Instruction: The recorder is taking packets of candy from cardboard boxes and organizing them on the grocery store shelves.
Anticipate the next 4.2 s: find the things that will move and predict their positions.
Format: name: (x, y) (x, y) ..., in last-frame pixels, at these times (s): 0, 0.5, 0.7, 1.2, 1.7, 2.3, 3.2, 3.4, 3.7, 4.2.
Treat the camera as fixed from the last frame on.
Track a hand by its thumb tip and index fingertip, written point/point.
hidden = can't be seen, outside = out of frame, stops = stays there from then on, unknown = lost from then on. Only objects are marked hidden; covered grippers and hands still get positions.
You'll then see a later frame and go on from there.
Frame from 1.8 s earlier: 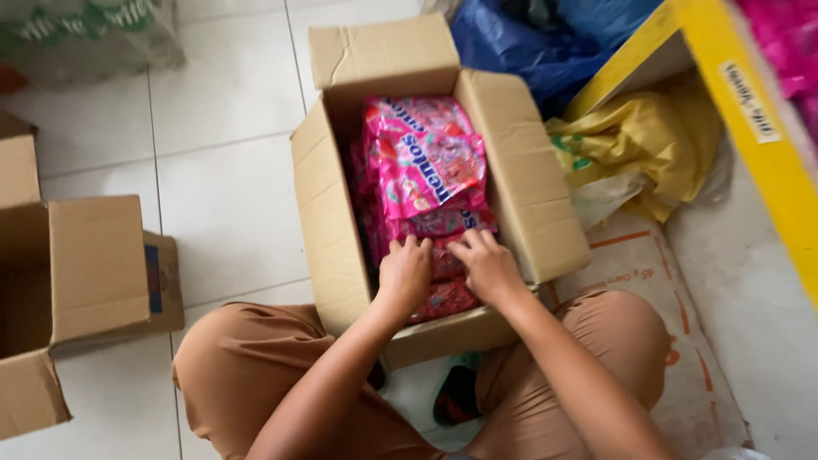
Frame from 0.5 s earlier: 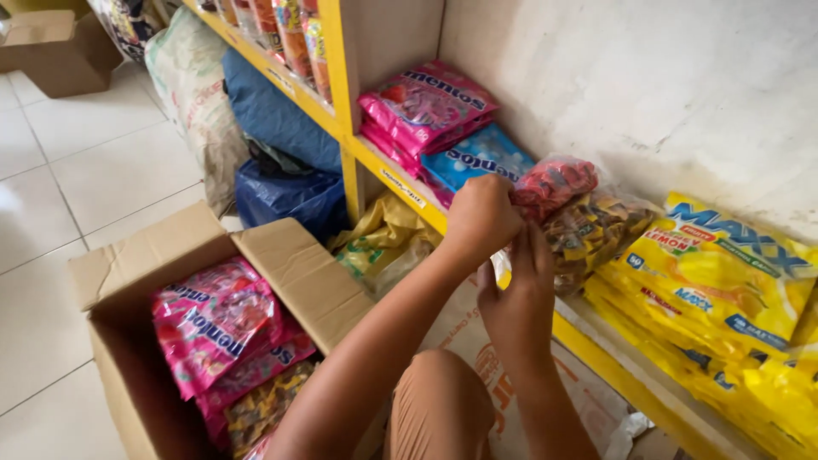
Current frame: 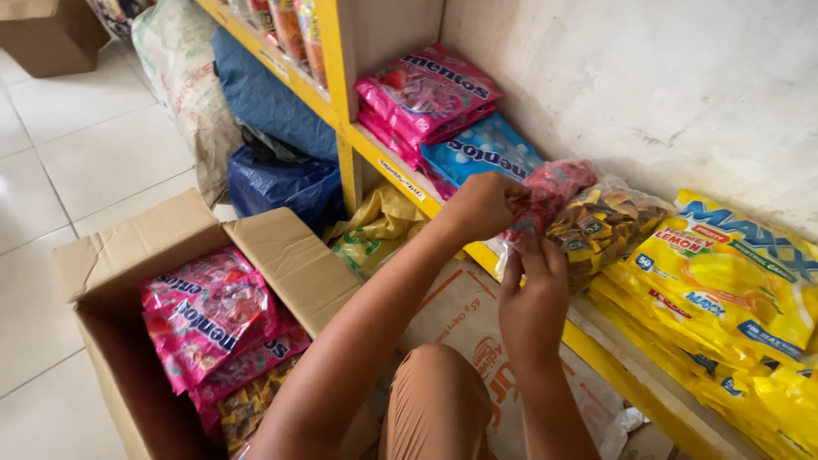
clear bag of red candies: (254, 413) (254, 413) (254, 413) (253, 405) (260, 406) (265, 418) (650, 209) (649, 209) (645, 213) (657, 220)
left hand: (514, 210)/(528, 192) (438, 225)/(442, 190) (324, 282)/(323, 255) (259, 421)/(246, 416) (260, 410)/(248, 404) (268, 453)/(247, 458) (604, 256)/(585, 248) (612, 253)/(599, 222) (609, 258)/(589, 194) (395, 275)/(380, 234)
right hand: (513, 253)/(523, 227) (459, 251)/(471, 229) (361, 289)/(363, 267) (269, 416)/(261, 389) (269, 413)/(270, 387) outside/(275, 434) (607, 293)/(632, 254) (601, 290)/(639, 251) (591, 289)/(643, 248) (505, 312)/(552, 264)

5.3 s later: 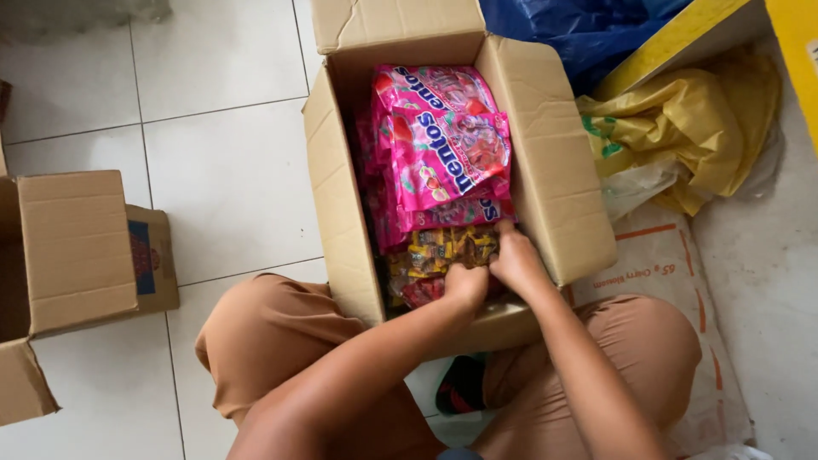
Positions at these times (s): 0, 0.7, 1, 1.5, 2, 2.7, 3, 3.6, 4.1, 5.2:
clear bag of yellow-brown candies: (447, 249) (492, 278) (639, 280) outside outside outside stops
clear bag of red candies: (422, 293) (422, 293) (422, 293) (422, 293) (422, 293) (422, 293) (422, 293) (471, 280) (467, 296) outside
left hand: (482, 267)/(479, 270) (499, 299)/(490, 303) (625, 356)/(596, 323) outside outside outside (620, 272)/(606, 242) (434, 287)/(430, 282) (466, 294)/(451, 287) outside
right hand: (496, 253)/(499, 232) (523, 303)/(520, 296) (656, 379)/(662, 338) outside outside outside (643, 321)/(657, 291) (459, 310)/(465, 307) (482, 313)/(486, 293) outside

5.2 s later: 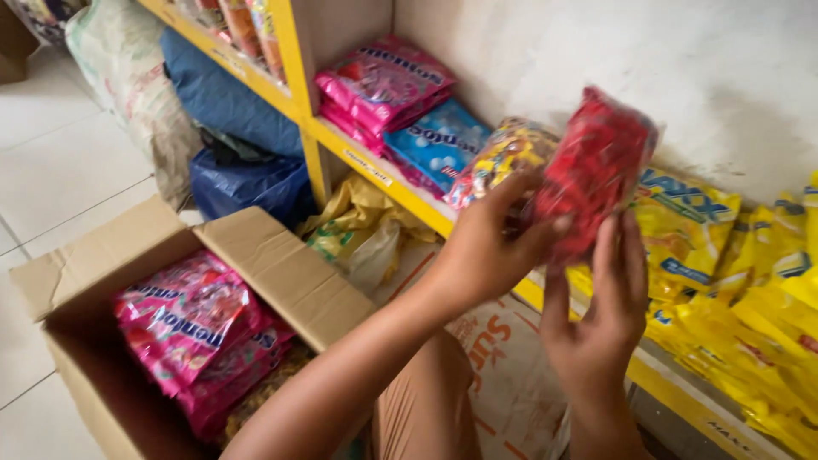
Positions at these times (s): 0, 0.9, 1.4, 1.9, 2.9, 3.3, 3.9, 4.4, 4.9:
clear bag of red candies: (592, 172) (596, 168) (603, 172) (601, 172) hidden hidden hidden hidden (558, 133)
clear bag of yellow-brown candies: (266, 390) (266, 390) (266, 390) (266, 390) (266, 390) (266, 390) (297, 356) (247, 338) (291, 206)
left hand: (560, 224)/(545, 184) (525, 180)/(515, 162) (467, 202)/(460, 189) (524, 240)/(549, 199) (351, 238)/(340, 196) (248, 345)/(241, 343) (281, 383)/(276, 383) (273, 348)/(263, 360) (322, 277)/(318, 238)
right hand: (554, 267)/(603, 219) (578, 225)/(624, 184) (590, 225)/(637, 187) (598, 211)/(622, 186) (416, 252)/(435, 210) (261, 359)/(258, 337) (307, 396)/(313, 393) (269, 368)/(276, 344) (349, 312)/(334, 258)

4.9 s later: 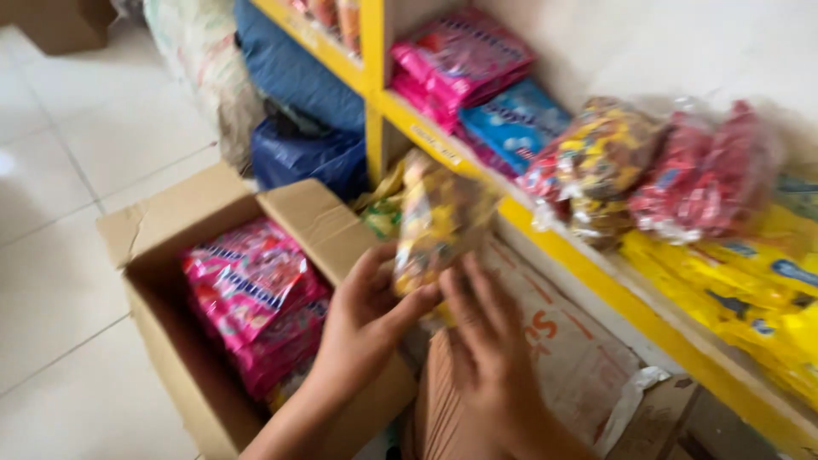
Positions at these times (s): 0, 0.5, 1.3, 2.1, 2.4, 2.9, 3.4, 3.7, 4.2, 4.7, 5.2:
clear bag of yellow-brown candies: (438, 224) (692, 101) (743, 152) stops
pink Mentos bag: (253, 284) (253, 284) (253, 284) (277, 281) (285, 289) (292, 307) (339, 289) (445, 223) (551, 152) (556, 140) (548, 145)
left hand: (429, 291)/(419, 248) (643, 154)/(611, 121) (432, 193)/(422, 173) (262, 272)/(237, 263) (259, 279)/(232, 258) (258, 306)/(250, 303) (299, 301)/(293, 285) (392, 259)/(389, 211) (500, 168)/(493, 124) (512, 151)/(505, 128) (491, 160)/(478, 125)
right hand: (453, 329)/(451, 274) (663, 199)/(676, 140) (606, 215)/(639, 166) (319, 339)/(324, 316) (303, 333)/(303, 330) (320, 340)/(320, 337) (371, 341)/(370, 326) (469, 286)/(468, 275) (545, 205)/(602, 167) (559, 205)/(565, 187) (542, 205)/(553, 188)

